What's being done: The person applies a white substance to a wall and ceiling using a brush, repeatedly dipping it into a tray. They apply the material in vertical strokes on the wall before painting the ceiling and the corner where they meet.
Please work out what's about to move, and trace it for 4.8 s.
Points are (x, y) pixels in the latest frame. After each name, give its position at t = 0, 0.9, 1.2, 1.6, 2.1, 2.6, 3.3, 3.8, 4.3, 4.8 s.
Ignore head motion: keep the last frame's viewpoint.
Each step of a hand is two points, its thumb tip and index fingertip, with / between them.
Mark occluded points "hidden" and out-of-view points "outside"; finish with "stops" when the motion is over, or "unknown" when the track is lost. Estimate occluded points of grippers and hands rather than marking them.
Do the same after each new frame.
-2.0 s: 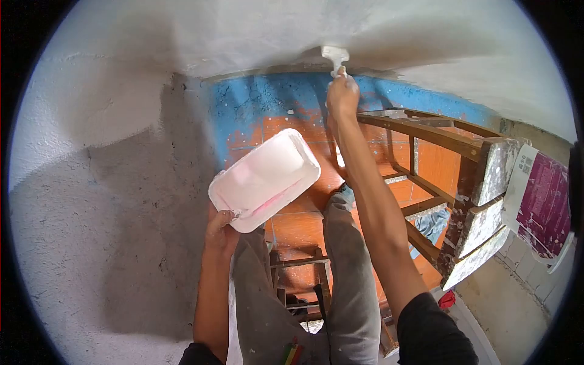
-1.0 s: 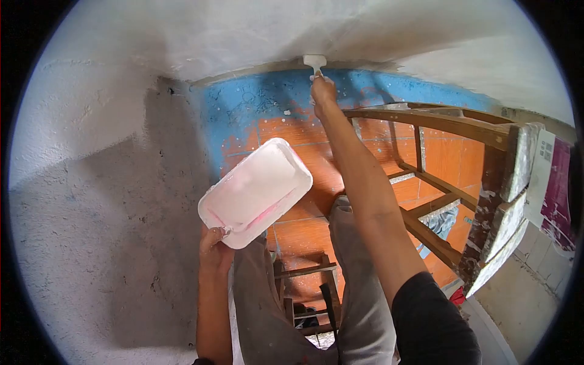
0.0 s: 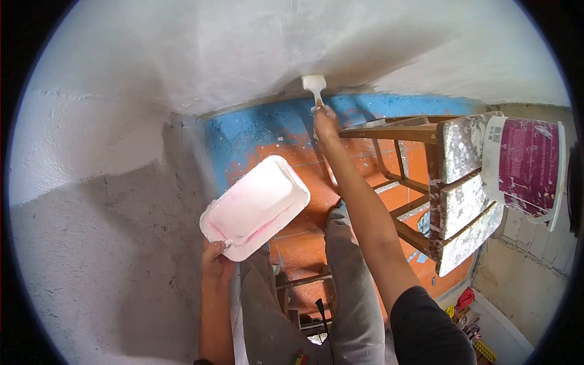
white paintbrush with blue-tipped handle: (316, 90) (322, 102) (320, 83) (366, 39) (311, 99) (336, 73) (310, 95) (349, 47) (343, 49) (329, 45)
pinkish-white rectangular paint tray: (255, 208) (252, 216) (257, 212) (258, 206) (253, 201) (262, 204) (254, 206) (255, 211) (239, 235) (220, 255)
left hand: (223, 247)/(222, 211) (219, 254)/(218, 219) (225, 248)/(223, 218) (221, 245)/(223, 215) (220, 239)/(223, 216) (226, 243)/(229, 217) (224, 241)/(226, 217) (218, 252)/(221, 219) (197, 298)/(199, 236) (185, 311)/(182, 253)
right hand: (319, 102)/(313, 110) (322, 110)/(316, 118) (323, 88)/(315, 96) (365, 69)/(346, 76) (315, 108)/(308, 115) (338, 98)/(329, 104) (312, 100)/(305, 106) (347, 75)/(336, 81) (346, 67)/(334, 81) (327, 74)/(314, 87)

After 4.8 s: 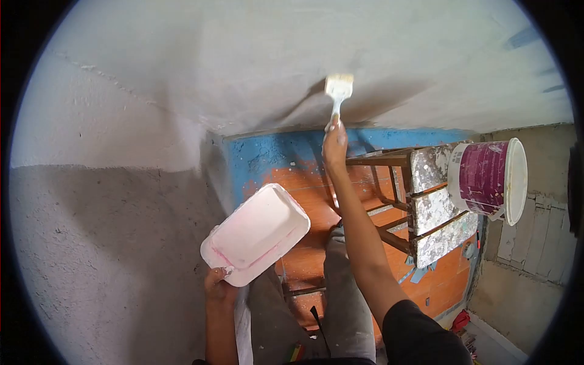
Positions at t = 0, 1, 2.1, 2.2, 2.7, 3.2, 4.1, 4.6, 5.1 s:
white paintbrush with blue-tipped handle: (338, 97) (315, 109) (303, 121) (303, 111) (297, 98) (269, 95) (463, 300) hidden hidden
pinkish-white rectangular paint tray: (255, 235) (244, 234) (233, 234) (234, 235) (226, 233) (219, 236) (358, 295) hidden hidden
left hand: (224, 272)/(223, 235) (210, 269)/(211, 236) (201, 272)/(203, 238) (197, 270)/(203, 240) (193, 268)/(199, 236) (183, 269)/(190, 241) outside/(293, 300) unknown
right hand: (335, 117)/(325, 126) (310, 128)/(304, 138) (304, 133)/(300, 145) (304, 125)/(299, 137) (291, 123)/(288, 133) (272, 115)/(265, 131) (514, 270)/(485, 274) unknown

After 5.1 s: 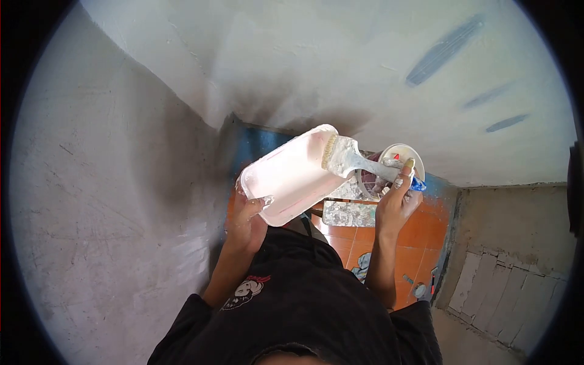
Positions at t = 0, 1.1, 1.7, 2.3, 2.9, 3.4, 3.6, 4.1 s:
white paintbrush with blue-tipped handle: (363, 162) (308, 163) (358, 144) (351, 157) (341, 170) (343, 157) (334, 159) (337, 145)
pinkish-white rectangular paint tray: (295, 175) (233, 169) (245, 177) (255, 184) (254, 183) (252, 181) stops
left hand: (261, 203)/(261, 170) (205, 188)/(215, 159) (215, 188)/(226, 170) (228, 191)/(238, 175) (229, 189)/(240, 174) stops
right hand: (405, 167)/(390, 168) (302, 153)/(307, 149) (360, 136)/(368, 134) (355, 154)/(358, 152) (345, 168)/(348, 167) (346, 155)/(352, 152) (337, 156)/(343, 154) (337, 144)/(352, 146)

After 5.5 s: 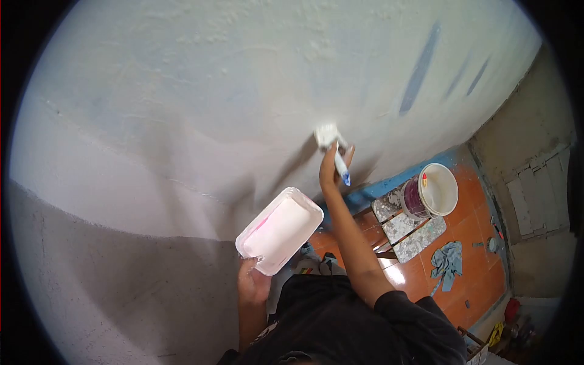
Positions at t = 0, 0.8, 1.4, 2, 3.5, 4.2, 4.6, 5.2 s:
white paintbrush with blue-tipped handle: (334, 151) (324, 167) (324, 154) (335, 145) (354, 235) (375, 233) (378, 167) (308, 23)
pinkish-white rectangular paint tray: (279, 231) (276, 232) (273, 228) (274, 228) (296, 239) (296, 247) (296, 235) (285, 230)
left hand: (256, 259)/(255, 237) (255, 259)/(253, 238) (254, 259)/(252, 237) (252, 256)/(251, 236) (261, 256)/(269, 230) (262, 258)/(273, 231) (265, 255)/(272, 234) (259, 256)/(267, 233)
right hand: (333, 141)/(338, 141) (321, 161)/(330, 158) (328, 160)/(323, 152) (339, 150)/(333, 142) (349, 227)/(351, 225) (377, 232)/(378, 228) (369, 168)/(373, 160) (318, 27)/(305, 18)

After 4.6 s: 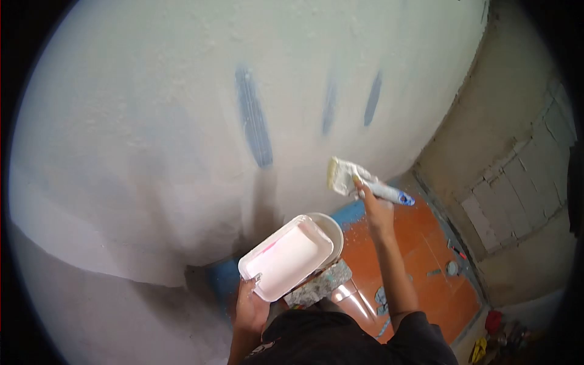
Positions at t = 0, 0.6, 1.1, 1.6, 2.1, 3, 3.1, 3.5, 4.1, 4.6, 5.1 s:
white paintbrush with blue-tipped handle: (363, 182) (311, 61) outside (320, 34) (310, 87) (303, 64) (302, 13) (292, 120) (294, 121) (303, 81) (296, 128)
pinkish-white rectangular paint tray: (286, 257) (277, 250) (281, 247) (314, 232) (319, 229) (305, 234) (306, 234) (302, 234) (299, 239) (307, 235) (308, 233)
left hand: (255, 280)/(259, 260) (254, 278)/(257, 257) (254, 277)/(261, 256) (307, 267)/(295, 243) (312, 263)/(302, 245) (287, 269)/(281, 247) (286, 266)/(280, 244) (293, 273)/(277, 252) (295, 276)/(275, 262) (301, 272)/(279, 259) (308, 271)/(281, 259)
right hand: (356, 184)/(357, 179) (318, 65)/(309, 56) outside (321, 36)/(316, 27) (316, 85)/(307, 79) (305, 68)/(300, 59) (305, 17)/(299, 6) (296, 123)/(287, 115) (296, 123)/(291, 116) (305, 84)/(299, 74) (299, 130)/(294, 125)

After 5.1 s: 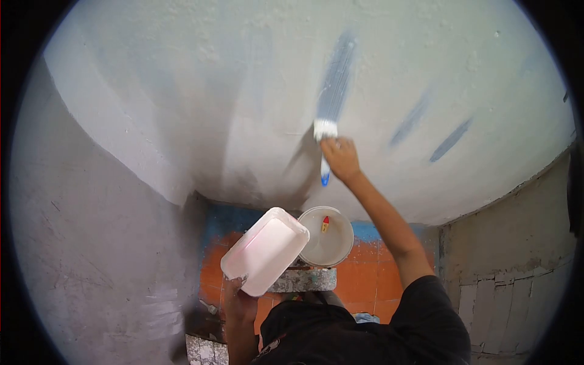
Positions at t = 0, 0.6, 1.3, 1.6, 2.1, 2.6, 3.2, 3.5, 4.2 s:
white paintbrush with blue-tipped handle: (325, 146) (371, 41) (385, 48) (328, 157) (374, 189) (414, 236) (484, 234) (479, 228) (517, 141)
pinkish-white rectangular paint tray: (266, 251) (272, 255) (275, 257) (273, 255) (294, 256) (381, 258) (456, 253) (450, 254) (451, 223)
left hand: (241, 280)/(237, 256) (248, 285)/(244, 258) (250, 288)/(246, 258) (245, 284)/(242, 257) (264, 287)/(261, 253) (369, 284)/(353, 253) (452, 275)/(436, 254) (445, 274)/(431, 253) (445, 246)/(434, 222)
right hand: (327, 149)/(324, 142) (375, 54)/(369, 34) (390, 52)/(388, 33) (328, 159)/(325, 151) (359, 188)/(363, 179) (408, 242)/(407, 231) (485, 228)/(482, 229) (480, 222)/(477, 223) (516, 144)/(519, 137)

